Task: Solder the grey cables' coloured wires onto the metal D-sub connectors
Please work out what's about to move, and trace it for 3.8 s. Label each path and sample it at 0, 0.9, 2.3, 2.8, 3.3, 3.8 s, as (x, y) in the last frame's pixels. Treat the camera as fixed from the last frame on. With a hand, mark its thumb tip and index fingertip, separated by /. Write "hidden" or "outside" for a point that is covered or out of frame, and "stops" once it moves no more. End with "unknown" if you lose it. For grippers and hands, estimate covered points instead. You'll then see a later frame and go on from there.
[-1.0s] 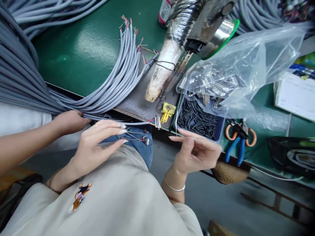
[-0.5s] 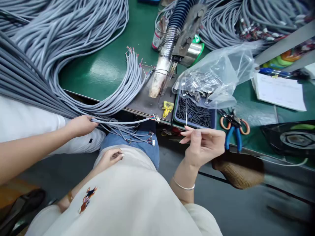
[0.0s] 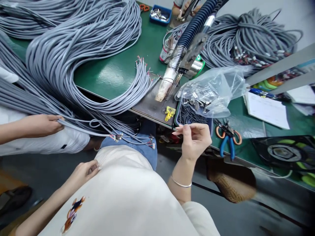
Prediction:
grey cable with stripped coloured wires: hidden (137, 83) (155, 118) stops
thin length of solder wire: (180, 118) (201, 112) hidden hidden hidden hidden
left hand: (100, 167)/(96, 171) (138, 88)/(139, 86) (162, 119)/(158, 121) (164, 116)/(157, 119) (164, 117)/(157, 119) (162, 118)/(158, 118)
right hand: (184, 124)/(187, 129) (208, 136)/(205, 137) (164, 117)/(162, 120) (165, 116)/(163, 119) (164, 117)/(164, 118) (164, 116)/(163, 121)

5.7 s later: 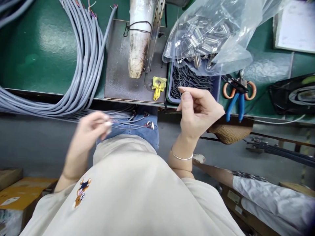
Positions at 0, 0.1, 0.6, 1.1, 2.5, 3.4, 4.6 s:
grey cable with stripped coloured wires: (104, 126) (118, 118) (112, 121) (90, 130) (103, 127) (120, 107) (132, 105)
thin length of solder wire: (179, 77) (180, 78) (178, 80) (173, 83) (167, 81) (168, 79) (163, 83)
bunch of grey cables with connectors: (128, 122) (128, 122) (126, 125) (115, 129) (119, 124) (123, 117) (114, 125)
left hand: (109, 123)/(107, 123) (121, 117)/(121, 117) (116, 119)/(117, 119) (93, 124)/(90, 126) (106, 123)/(104, 125) (129, 106)/(123, 108) (141, 103)/(134, 105)
right hand: (185, 93)/(178, 90) (185, 95)/(177, 92) (179, 99)/(172, 96) (154, 112)/(153, 103) (145, 105)/(144, 111) (146, 103)/(144, 109) (159, 106)/(157, 105)

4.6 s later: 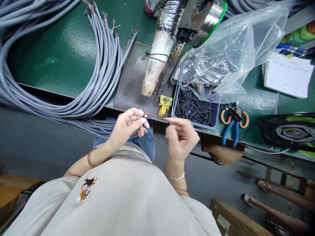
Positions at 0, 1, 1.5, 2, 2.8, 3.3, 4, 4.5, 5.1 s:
grey cable with stripped coloured wires: (141, 118) (118, 112) (135, 111) (141, 115) (140, 114) (142, 114) (143, 108) (143, 105) (141, 109)
metal D-sub connector: hidden (199, 87) (224, 106) (195, 123) (160, 111) (161, 112) (158, 107) (159, 106) (156, 109)
thin length of solder wire: (173, 105) hidden hidden (192, 105) (172, 96) (172, 93) hidden hidden hidden
left hand: (150, 119)/(142, 118) (125, 112)/(121, 108) (142, 113)/(138, 111) (151, 116)/(142, 114) (151, 114)/(143, 114) (153, 117)/(144, 115) (154, 110)/(145, 110) (153, 108)/(145, 108) (153, 112)/(144, 111)
right hand: (167, 125)/(164, 122) (196, 89)/(201, 91) (211, 97)/(209, 105) (184, 122)/(188, 131) (158, 121)/(155, 122) (165, 119)/(165, 120) (160, 113)/(160, 117) (158, 111)/(159, 116) (160, 114)/(161, 120)

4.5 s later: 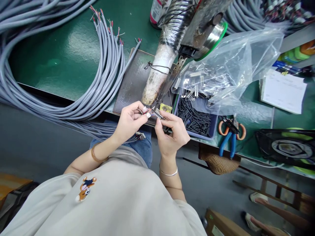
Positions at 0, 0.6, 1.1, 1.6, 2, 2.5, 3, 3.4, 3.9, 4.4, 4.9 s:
right hand: (157, 120)/(158, 124) (159, 122)/(159, 128) (157, 121)/(157, 126) (156, 120)/(157, 124) (156, 119)/(156, 124) (154, 121)/(155, 127) (154, 117)/(155, 122) (163, 122)/(162, 122) (157, 126)/(158, 127) (156, 120)/(157, 125) (155, 121)/(155, 127)

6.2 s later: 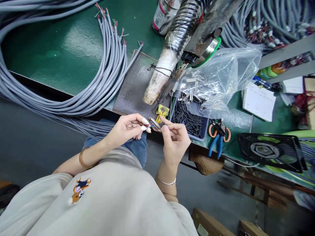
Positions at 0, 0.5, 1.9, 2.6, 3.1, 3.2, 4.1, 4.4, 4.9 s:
metal D-sub connector: (155, 124) (158, 132) (156, 129) (156, 127) (150, 133) (150, 133) (149, 126) (150, 133) (154, 130)
thin length of solder wire: (171, 108) (170, 107) (173, 109) (172, 109) (185, 126) (180, 121) (169, 121) stops
left hand: (148, 131)/(146, 126) (149, 130)/(146, 128) (151, 130)/(146, 126) (150, 131)/(147, 124) (149, 132)/(146, 129) (150, 131)/(144, 129) (147, 124)/(143, 125) (150, 130)/(143, 130) (146, 135)/(146, 128)
right hand: (161, 126)/(163, 130) (156, 133)/(156, 140) (159, 128)/(161, 131) (157, 129)/(159, 134) (180, 149)/(179, 144) (172, 144)/(171, 137) (152, 134)/(148, 126) (153, 130)/(151, 126) (145, 137)/(144, 136)

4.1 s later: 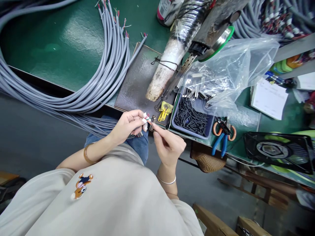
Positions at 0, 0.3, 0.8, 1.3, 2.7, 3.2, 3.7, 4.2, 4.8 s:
grey cable with stripped coloured wires: (143, 121) (145, 124) (143, 127) (144, 123) (145, 127) (143, 116) (145, 109) (145, 108) (144, 115)
metal D-sub connector: (152, 123) (153, 131) (157, 128) (156, 129) (157, 124) (155, 115) (157, 109) (155, 109) (157, 113)
thin length of solder wire: (173, 118) (173, 118) (174, 118) (174, 109) (177, 110) hidden hidden hidden (177, 106)
left hand: (149, 121)/(145, 122) (152, 127)/(146, 128) (149, 133)/(149, 126) (153, 124)/(146, 123) (155, 131)/(150, 130) (156, 120)/(144, 118) (156, 112)/(147, 112) (159, 112)/(148, 112) (158, 118)/(145, 117)
right hand: (154, 132)/(150, 124) (156, 128)/(153, 123) (148, 135)/(146, 133) (171, 125)/(166, 127) (163, 125)/(159, 120) (160, 125)/(160, 127) (160, 118)/(161, 124) (162, 117)/(163, 121) (169, 123)/(169, 125)

